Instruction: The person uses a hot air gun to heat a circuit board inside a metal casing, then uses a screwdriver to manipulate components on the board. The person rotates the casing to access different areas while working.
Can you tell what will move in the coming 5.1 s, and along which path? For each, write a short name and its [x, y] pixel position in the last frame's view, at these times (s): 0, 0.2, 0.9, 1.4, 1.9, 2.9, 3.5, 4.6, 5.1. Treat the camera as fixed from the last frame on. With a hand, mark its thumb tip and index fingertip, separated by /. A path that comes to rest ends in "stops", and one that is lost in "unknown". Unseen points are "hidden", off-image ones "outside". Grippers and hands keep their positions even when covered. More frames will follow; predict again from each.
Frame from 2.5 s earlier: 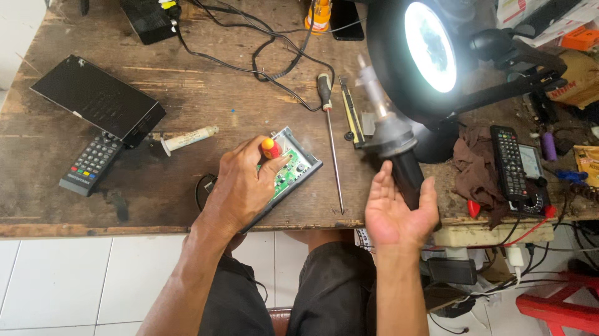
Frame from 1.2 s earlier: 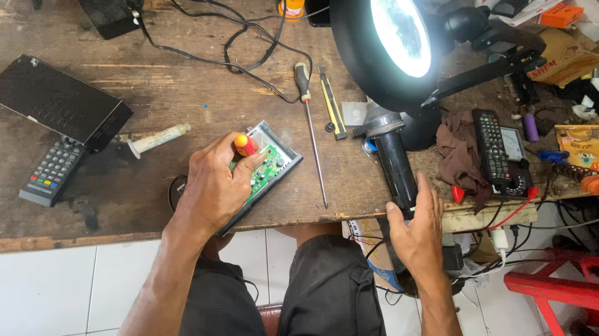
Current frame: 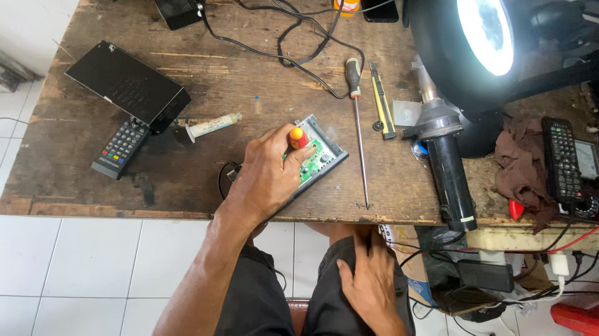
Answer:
right hand: [341, 268]/[357, 237] [332, 259]/[349, 227] [333, 248]/[348, 222] stops

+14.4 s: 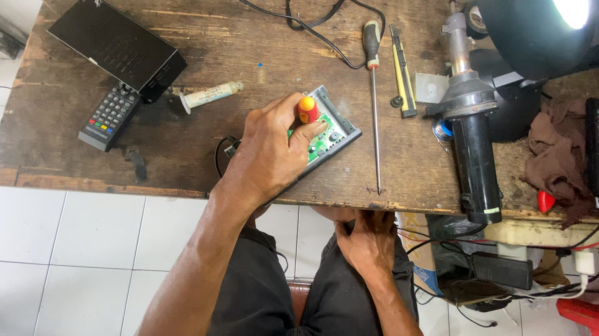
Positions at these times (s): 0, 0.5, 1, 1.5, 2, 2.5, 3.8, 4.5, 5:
red and yellow screwdriver: [308, 110] [308, 109] [310, 110] [310, 110] [310, 110] [308, 111] [296, 133] [305, 136] [305, 134]
left hand: [321, 127]/[309, 130] [320, 126]/[309, 131] [321, 127]/[311, 130] [321, 128]/[310, 130] [321, 127]/[310, 131] [320, 126]/[306, 131] [273, 144]/[271, 153] [272, 133]/[286, 145] [284, 141]/[280, 143]

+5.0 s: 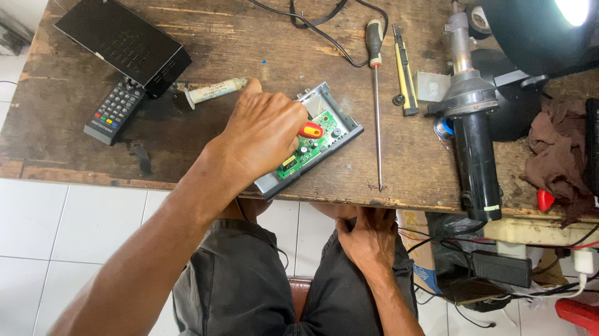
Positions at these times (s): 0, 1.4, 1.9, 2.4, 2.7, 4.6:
red and yellow screwdriver: [308, 130] [312, 125] [310, 121] [390, 190] [386, 167] hidden
left hand: [288, 137]/[283, 138] [290, 126]/[295, 131] [289, 124]/[288, 132] [359, 198]/[371, 198] [382, 184]/[371, 173] unknown
right hand: [343, 226]/[360, 205] [339, 225]/[360, 207] [340, 224]/[360, 207] [349, 227]/[369, 203] [346, 229]/[363, 202] [328, 149]/[326, 143]

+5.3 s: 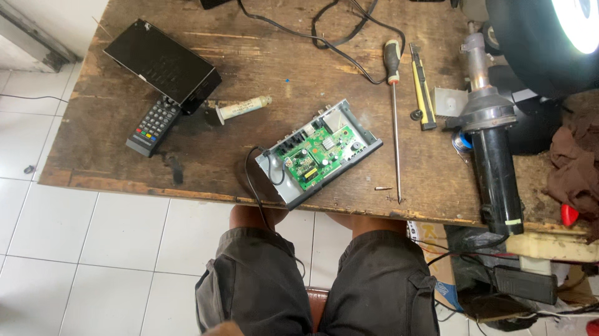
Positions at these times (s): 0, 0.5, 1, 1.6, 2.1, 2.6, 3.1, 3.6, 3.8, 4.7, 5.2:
red and yellow screwdriver: hidden [220, 269] [287, 194] [304, 174] [301, 176] [286, 113] [302, 111] [314, 114] [321, 114] [332, 114] [335, 110]
small metal screwdriver bit: [383, 189] [383, 189] [369, 185] [349, 180] [346, 188] hidden hidden hidden hidden hidden hidden

